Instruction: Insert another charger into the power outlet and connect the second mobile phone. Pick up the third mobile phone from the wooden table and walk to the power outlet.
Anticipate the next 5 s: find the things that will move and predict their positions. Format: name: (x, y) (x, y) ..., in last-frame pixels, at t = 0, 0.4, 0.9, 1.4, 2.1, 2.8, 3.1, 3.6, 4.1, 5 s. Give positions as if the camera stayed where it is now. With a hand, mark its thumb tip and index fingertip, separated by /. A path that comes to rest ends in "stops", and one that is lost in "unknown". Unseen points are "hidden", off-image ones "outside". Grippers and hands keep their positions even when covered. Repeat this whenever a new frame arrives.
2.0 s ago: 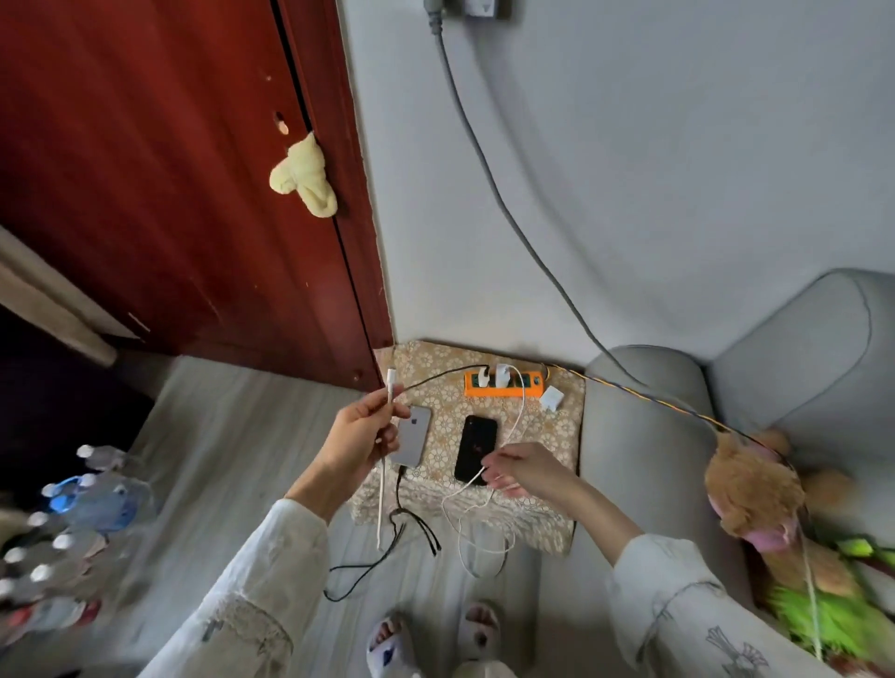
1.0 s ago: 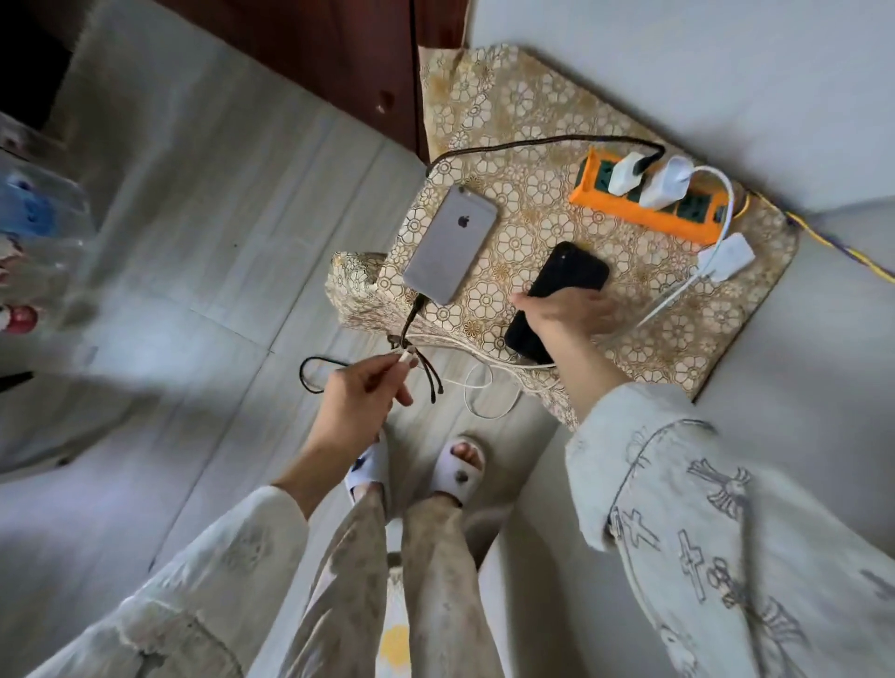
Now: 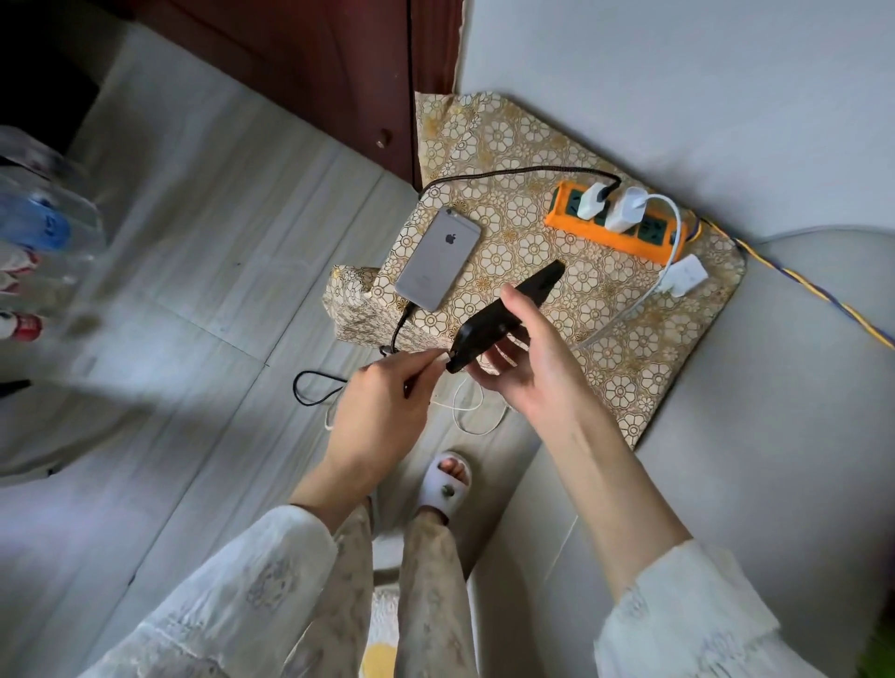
black phone: (503, 316) (496, 336) (526, 292) (515, 296) (513, 298) (513, 298) (513, 298) (513, 298) (513, 298) hidden
white charging cable: (468, 403) (469, 414) (456, 384) (439, 395) (430, 396) (452, 337) (401, 257) (404, 256) (404, 256) hidden
left hand: (440, 357)/(447, 362) (432, 372)/(435, 391) (398, 432)/(399, 439) (391, 439)/(383, 457) (330, 392)/(315, 392) (365, 381)/(357, 387) (279, 286)/(255, 240) (361, 366)/(357, 324) (198, 509)/(196, 462) unknown
right hand: (492, 290)/(493, 311) (470, 314)/(475, 336) (492, 279)/(530, 296) (515, 291)/(518, 311) (547, 358)/(537, 385) (586, 272)/(549, 292) (508, 232)/(489, 249) (486, 285)/(482, 306) (361, 415)/(358, 426) unknown

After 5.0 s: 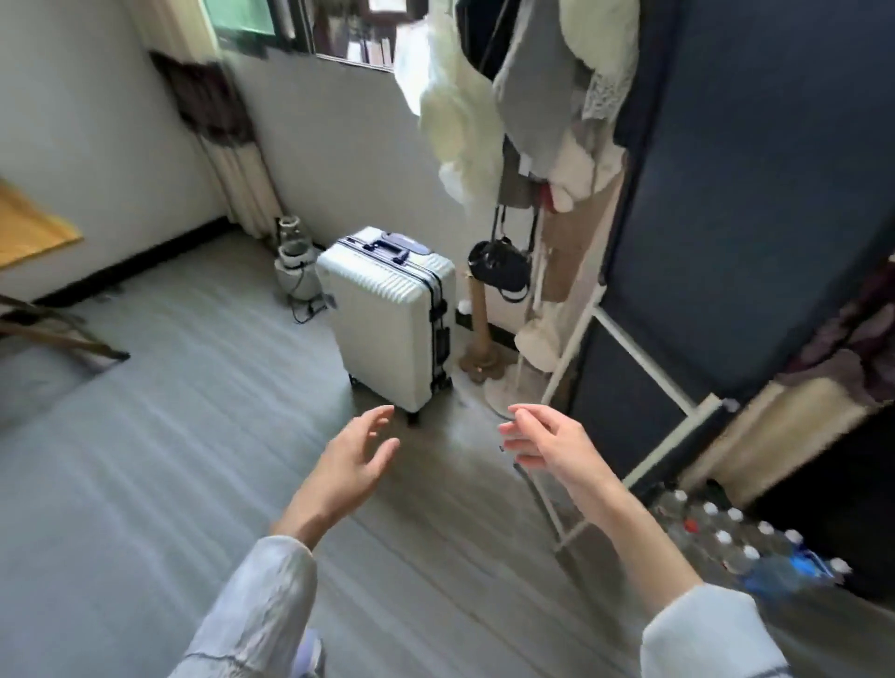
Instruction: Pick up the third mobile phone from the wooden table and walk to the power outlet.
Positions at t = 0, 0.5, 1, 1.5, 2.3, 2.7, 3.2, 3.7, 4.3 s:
blue iPhone: hidden outside outside outside outside outside outside outside (62, 186)
left hand: (394, 439)/(393, 407) (144, 251)/(141, 233) outside outside outside outside outside outside (8, 200)/(18, 197)
right hand: (516, 411)/(502, 413) (237, 183)/(230, 189) (55, 154)/(47, 158) outside outside outside outside outside (65, 180)/(72, 181)

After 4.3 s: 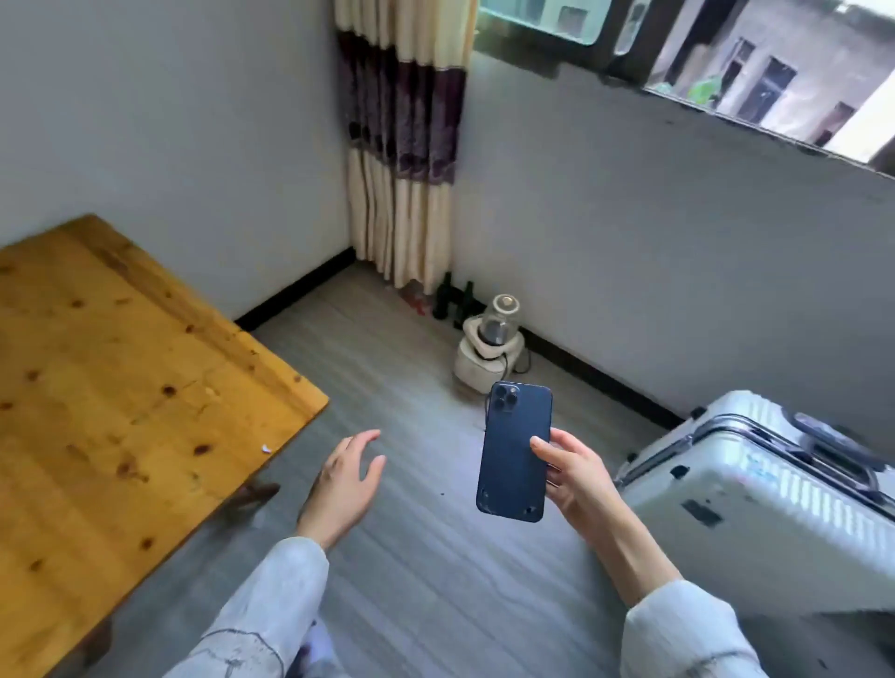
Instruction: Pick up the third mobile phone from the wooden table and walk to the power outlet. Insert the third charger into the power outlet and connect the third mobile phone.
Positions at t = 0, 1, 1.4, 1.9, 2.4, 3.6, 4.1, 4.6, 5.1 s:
blue iPhone: (515, 452) outside hidden hidden hidden hidden hidden hidden hidden
left hand: (379, 456)/(377, 431) outside outside unknown
right hand: (529, 443)/(523, 432) outside unknown

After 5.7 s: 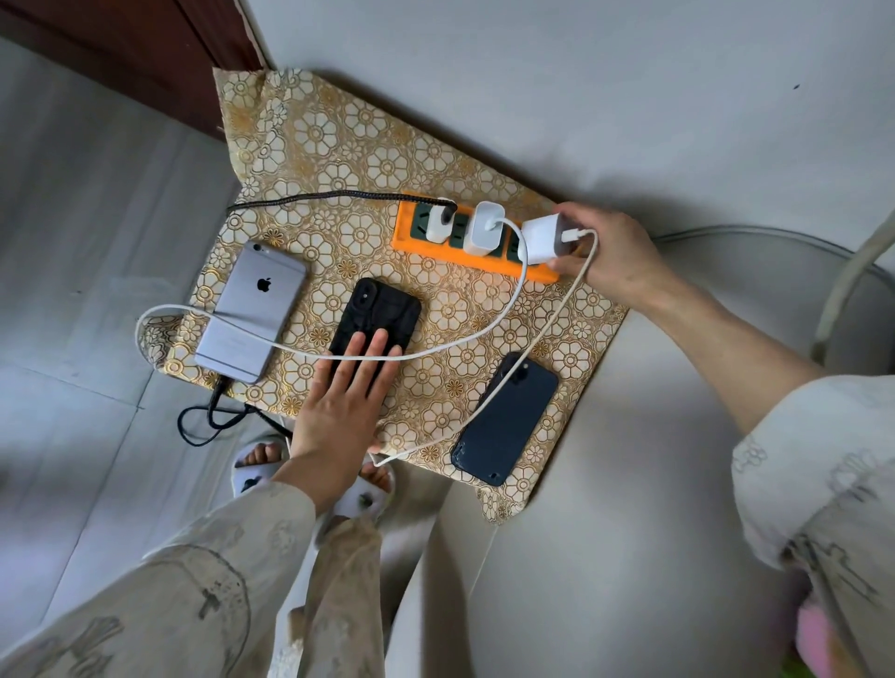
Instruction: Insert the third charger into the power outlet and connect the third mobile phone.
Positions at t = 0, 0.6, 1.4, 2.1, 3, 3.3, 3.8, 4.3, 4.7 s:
white charger adapter: (545, 238) (527, 240) stops
off-white charging cable: (503, 380) (492, 382) (477, 394) (414, 502) hidden hidden hidden hidden hidden
left hand: (376, 422)/(388, 339) (380, 432)/(384, 341) (386, 425)/(385, 341) (337, 546)/(353, 468) unknown
right hand: (548, 268)/(548, 209) (529, 261)/(528, 213) (523, 268)/(574, 208) (416, 485)/(402, 481) outside unknown

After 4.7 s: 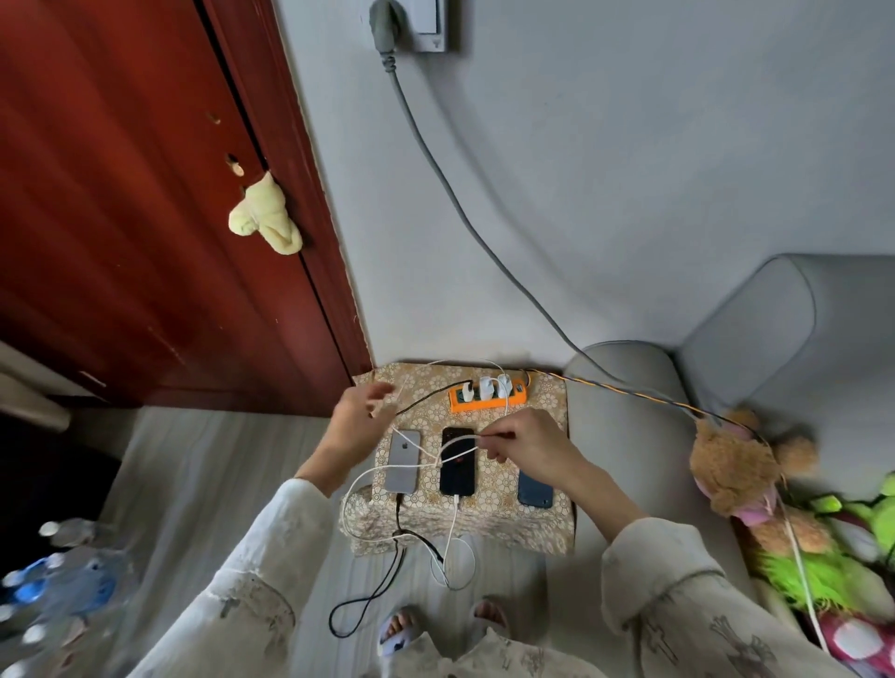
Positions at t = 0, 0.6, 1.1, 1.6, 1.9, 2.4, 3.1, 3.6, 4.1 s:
blue iPhone: (536, 484) (536, 484) (536, 484) (537, 475) (532, 476) (521, 482) (518, 482) (516, 487) (511, 464)
off-white charging cable: (427, 450) (449, 437) (403, 426) (404, 425) (405, 424) (405, 428) (402, 434) (400, 436) (389, 447)
left hand: (396, 399)/(397, 391) (437, 448)/(445, 454) (459, 450)/(468, 448) (471, 475)/(475, 479) (475, 476)/(485, 477) (495, 480)/(498, 476) (488, 484)/(492, 479) (485, 495)/(490, 498) (459, 506)/(456, 481)
right hand: (476, 441)/(475, 441) (496, 440)/(493, 443) (521, 457)/(525, 451) (517, 459)/(549, 474) (512, 470)/(548, 465) (510, 454)/(512, 476) (507, 454)/(507, 476) (499, 467)/(504, 481) (491, 462)/(524, 454)

